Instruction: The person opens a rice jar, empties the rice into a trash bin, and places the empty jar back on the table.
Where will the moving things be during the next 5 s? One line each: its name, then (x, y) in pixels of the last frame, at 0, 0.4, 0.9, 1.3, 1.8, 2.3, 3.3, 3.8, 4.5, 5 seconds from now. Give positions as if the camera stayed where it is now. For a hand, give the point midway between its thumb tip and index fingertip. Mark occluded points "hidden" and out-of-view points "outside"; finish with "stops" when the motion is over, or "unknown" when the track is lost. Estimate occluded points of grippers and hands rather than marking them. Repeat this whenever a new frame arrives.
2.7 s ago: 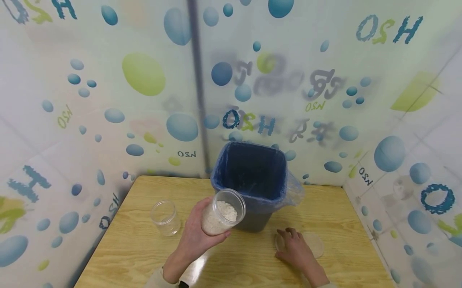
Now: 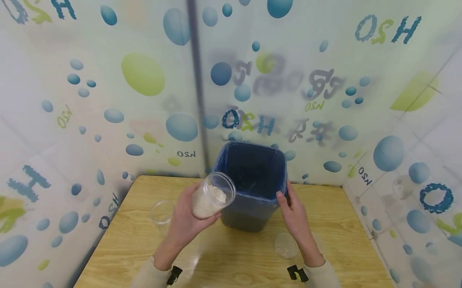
clear plastic rice jar: (213, 196) (209, 180) (214, 167) (219, 165) (222, 165) (222, 166) (224, 167) (224, 168) stops
left hand: (206, 200) (201, 182) (205, 169) (209, 166) (213, 164) (213, 166) (212, 164) stops

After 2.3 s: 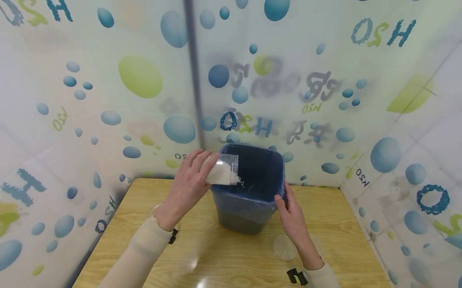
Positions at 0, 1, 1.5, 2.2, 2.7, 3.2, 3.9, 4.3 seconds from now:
clear plastic rice jar: (220, 169) (222, 169) (222, 170) (224, 170) (226, 171) stops

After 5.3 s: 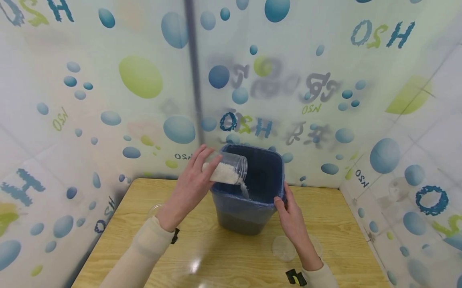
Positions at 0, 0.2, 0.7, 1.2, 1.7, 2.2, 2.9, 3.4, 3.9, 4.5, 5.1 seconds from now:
clear plastic rice jar: (227, 168) (226, 168) (230, 168) (233, 172) (234, 174) (225, 166) (221, 163) (227, 167) stops
left hand: (214, 169) (213, 169) (217, 165) (221, 169) (222, 174) (213, 171) (209, 164) (213, 165) (219, 170) (222, 171) (216, 166)

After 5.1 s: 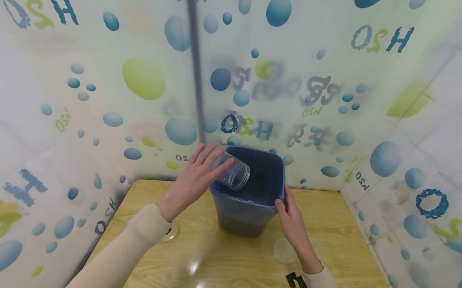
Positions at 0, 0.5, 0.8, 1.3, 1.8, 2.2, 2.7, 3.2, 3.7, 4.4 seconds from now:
clear plastic rice jar: (231, 170) (225, 171) (222, 171) (210, 176) (196, 190) (189, 200) (196, 220) (197, 225) stops
left hand: (218, 167) (214, 172) (211, 173) (199, 180) (189, 194) (186, 207) (191, 223) (194, 228) (193, 232) (192, 232)

